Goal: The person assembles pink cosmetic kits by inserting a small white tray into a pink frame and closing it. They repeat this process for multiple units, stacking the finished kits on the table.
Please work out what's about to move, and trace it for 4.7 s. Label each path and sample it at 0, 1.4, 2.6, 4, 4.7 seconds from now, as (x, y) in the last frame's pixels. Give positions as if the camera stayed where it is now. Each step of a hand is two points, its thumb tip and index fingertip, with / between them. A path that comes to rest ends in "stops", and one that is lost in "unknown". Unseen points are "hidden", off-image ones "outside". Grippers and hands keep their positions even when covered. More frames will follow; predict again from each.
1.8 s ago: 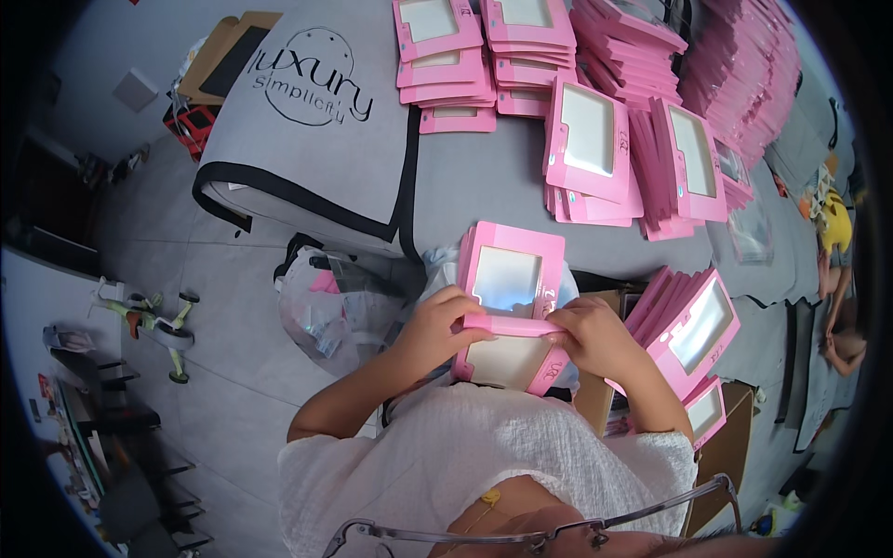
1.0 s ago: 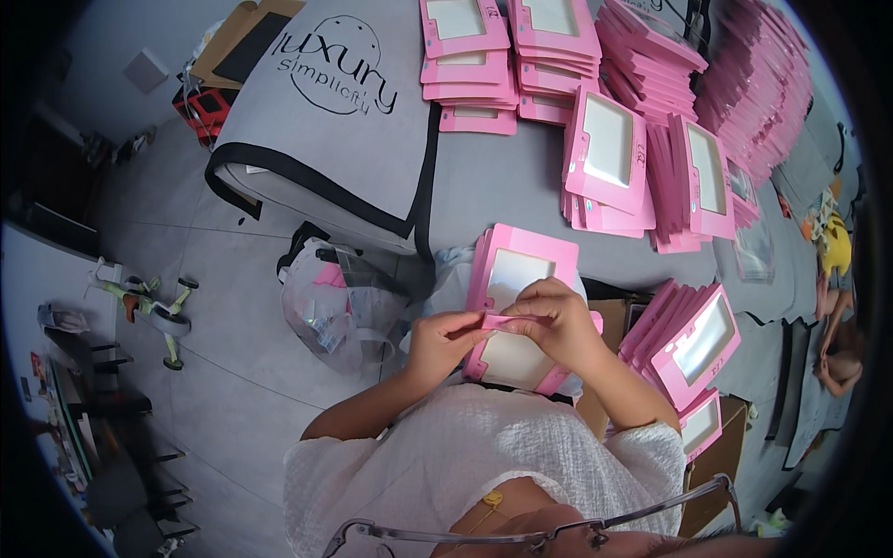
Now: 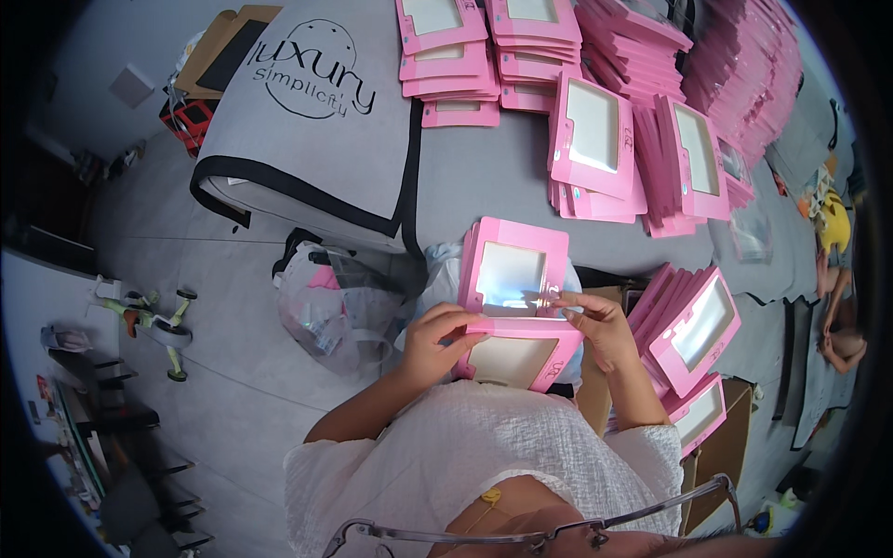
pink window box: (516, 354) (581, 120) stops
pink window box: (516, 272) (512, 301) (519, 349) stops
left hand: (480, 335)/(478, 317) (469, 273)/(459, 242) (493, 334)/(485, 306) (521, 336)/(510, 305) (514, 341)/(487, 323)
right hand: (566, 316)/(560, 299) (565, 271)/(571, 247) (494, 289)/(494, 265) (534, 324)/(538, 291) (572, 312)/(566, 288)

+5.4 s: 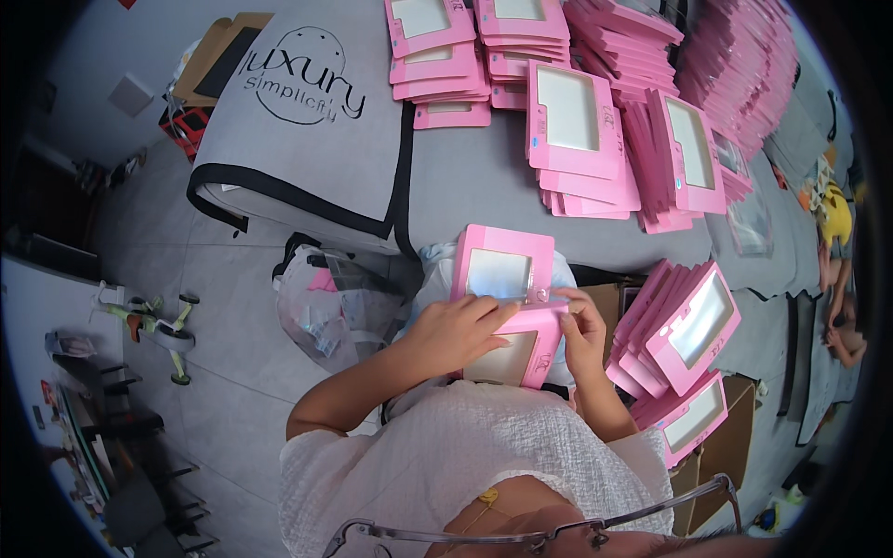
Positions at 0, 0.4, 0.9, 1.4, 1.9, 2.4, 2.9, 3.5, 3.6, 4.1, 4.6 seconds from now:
pink window box: (508, 347) (499, 359) (500, 352) (494, 347) (496, 356) (499, 354) (493, 308) (565, 109) stops
pink window box: (504, 271) (504, 271) (504, 271) (504, 271) (504, 271) (504, 271) (504, 271) (503, 296) (503, 296) (505, 301) (505, 341)
left hand: (504, 345)/(517, 307) (498, 343)/(480, 327) (474, 340)/(472, 324) (471, 333)/(467, 306) (479, 340)/(479, 319) (467, 342)/(468, 325) (445, 291)/(443, 266) (472, 264)/(453, 242) (477, 268)/(467, 251) (461, 278)/(451, 240) (476, 316)/(478, 306)
right hand: (561, 316)/(562, 313) (526, 342)/(522, 318) (562, 332)/(561, 313) (500, 326)/(493, 311) (502, 330)/(518, 322) (559, 320)/(554, 316) (538, 341)/(552, 300) (569, 259)/(581, 250) (552, 269)/(560, 257) (556, 267)/(551, 249) (526, 292)/(527, 282)

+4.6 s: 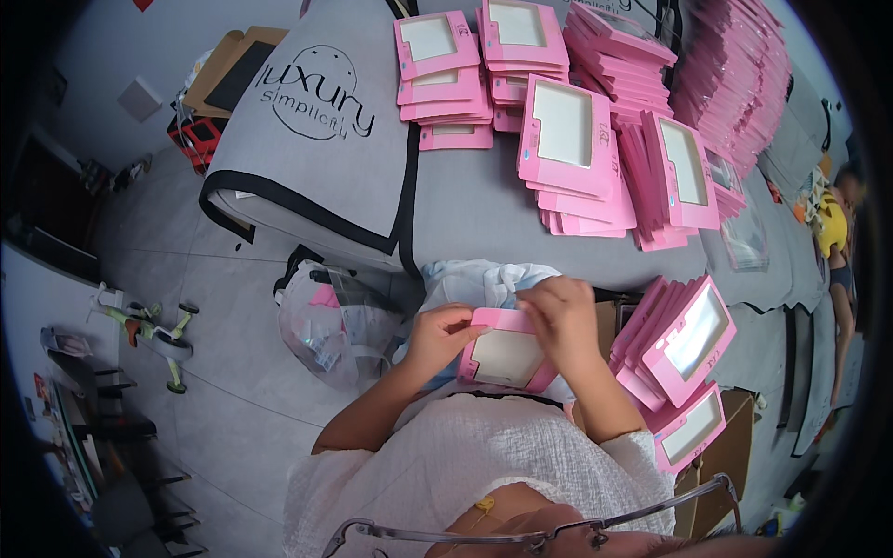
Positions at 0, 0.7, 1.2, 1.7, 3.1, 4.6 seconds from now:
left hand: (479, 331)/(481, 321) (490, 356)/(493, 323) (512, 369)/(509, 319) (515, 359)/(501, 326) (474, 345)/(470, 326) (475, 355)/(480, 339)
right hand: (528, 306)/(529, 297) (514, 314)/(510, 301) (537, 326)/(531, 323) (521, 327)/(517, 308) (516, 343)/(509, 328) (558, 346)/(557, 340)

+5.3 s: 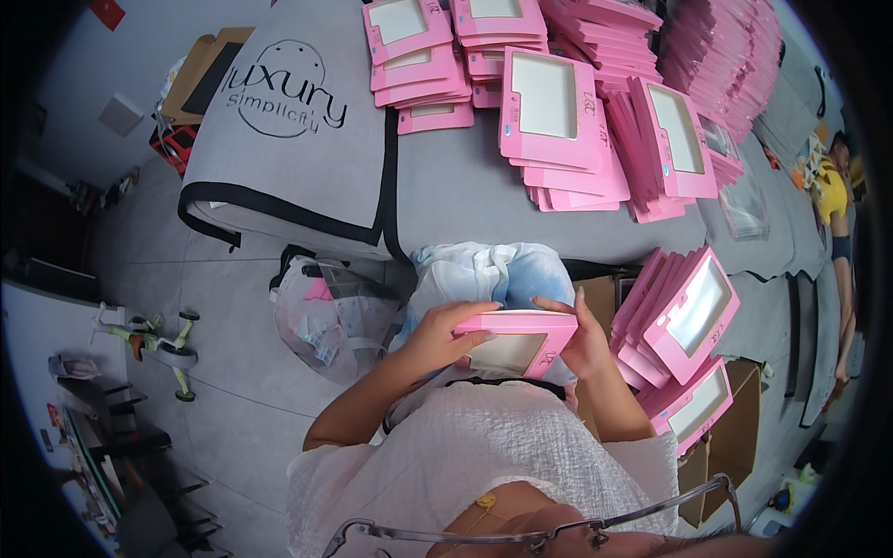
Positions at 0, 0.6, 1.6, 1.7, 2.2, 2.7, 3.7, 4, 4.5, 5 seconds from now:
pink window box: (512, 345) (516, 346) (512, 358) (509, 355) (509, 330) (520, 185) (575, 129) (572, 133) (517, 135) outside
stack of pink window boxes: (561, 138) (561, 138) (561, 138) (561, 138) (561, 138) (561, 138) (568, 148) (565, 152) (512, 137) outside
left hand: (487, 334)/(493, 307) (484, 345)/(497, 325) (473, 387)/(489, 367) (471, 375)/(488, 355) (485, 341)/(490, 320) (482, 132)/(481, 127) (542, 127)/(542, 137) (535, 137)/(536, 146) (464, 157)/(460, 142) outside
right hand: (578, 293)/(538, 301) (594, 300)/(564, 291) (541, 401)/(537, 365) (538, 392)/(535, 359) (514, 345)/(516, 324) (625, 206)/(621, 196) (606, 162)/(606, 167) (610, 162)/(596, 161) (569, 172)/(565, 152) outside

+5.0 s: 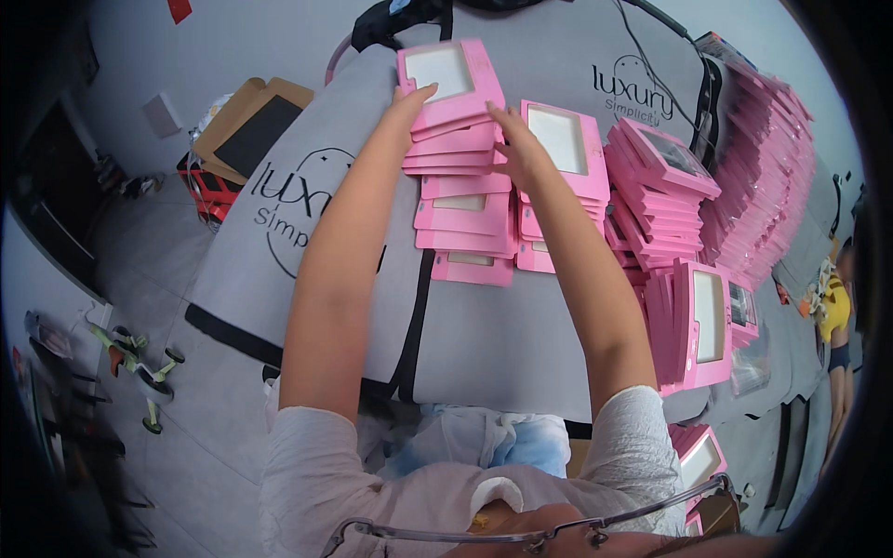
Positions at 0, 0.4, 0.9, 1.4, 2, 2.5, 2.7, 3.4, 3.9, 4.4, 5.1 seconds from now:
stack of pink window boxes: (695, 458) (695, 458) (695, 458) (695, 458) (695, 458) (669, 477) (664, 474) (647, 475) (604, 442) (603, 91) (562, 93)
left hand: (435, 82)/(421, 84) (427, 102)/(395, 85) (469, 188)/(458, 117) (581, 326)/(580, 279) (646, 458)/(626, 437) (651, 446)/(635, 441) (638, 446)/(631, 447) (612, 463)/(619, 454) (529, 426)/(541, 424) (540, 88)/(561, 87) (509, 110)/(528, 105)
right hand: (489, 103)/(507, 110) (462, 156)/(504, 136) (520, 317)/(555, 271) (732, 404)/(743, 387) (697, 492)/(702, 488) (696, 469)/(685, 466) (693, 466)/(677, 464) (678, 479)/(666, 472) (648, 443)/(636, 430) (650, 55)/(670, 11) (586, 75)/(587, 45)

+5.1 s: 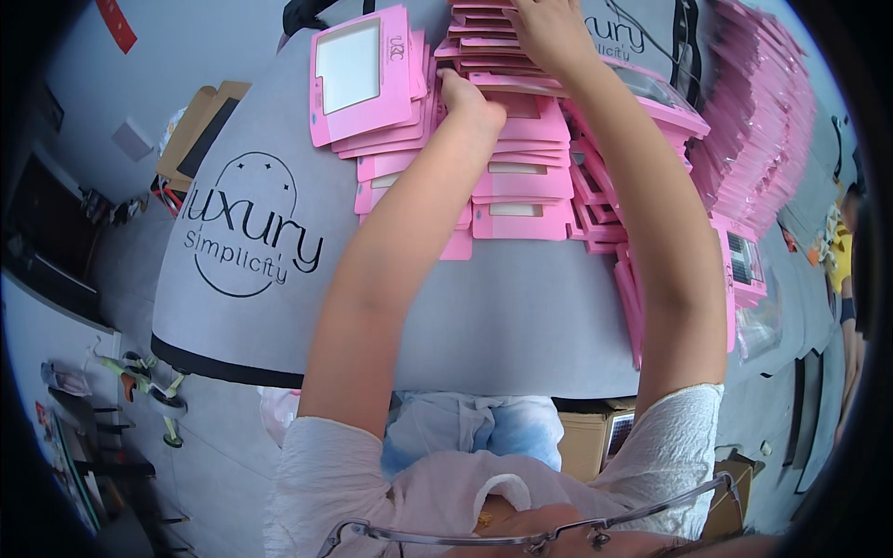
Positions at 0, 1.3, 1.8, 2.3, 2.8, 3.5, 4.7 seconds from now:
stack of pink window boxes: (500, 39) (515, 52) stops
stack of pink window boxes: outside outside outside outside outside (671, 557) (471, 419)
pink window box: (630, 470) (630, 470) (630, 470) (630, 470) (629, 463) (648, 540) (461, 413)
left hand: (444, 69)/(468, 59) (499, 112)/(505, 116) (596, 425)/(601, 437) (596, 454)/(599, 444) (617, 455)/(613, 446) (643, 526)/(643, 506) (419, 378)/(432, 364)
right hand: (518, 13)/outside (752, 459)/(754, 446) (696, 550)/(693, 551) (698, 541)/(680, 540) (666, 548)/(657, 537) (673, 549)/(665, 533) (546, 386)/(507, 376)

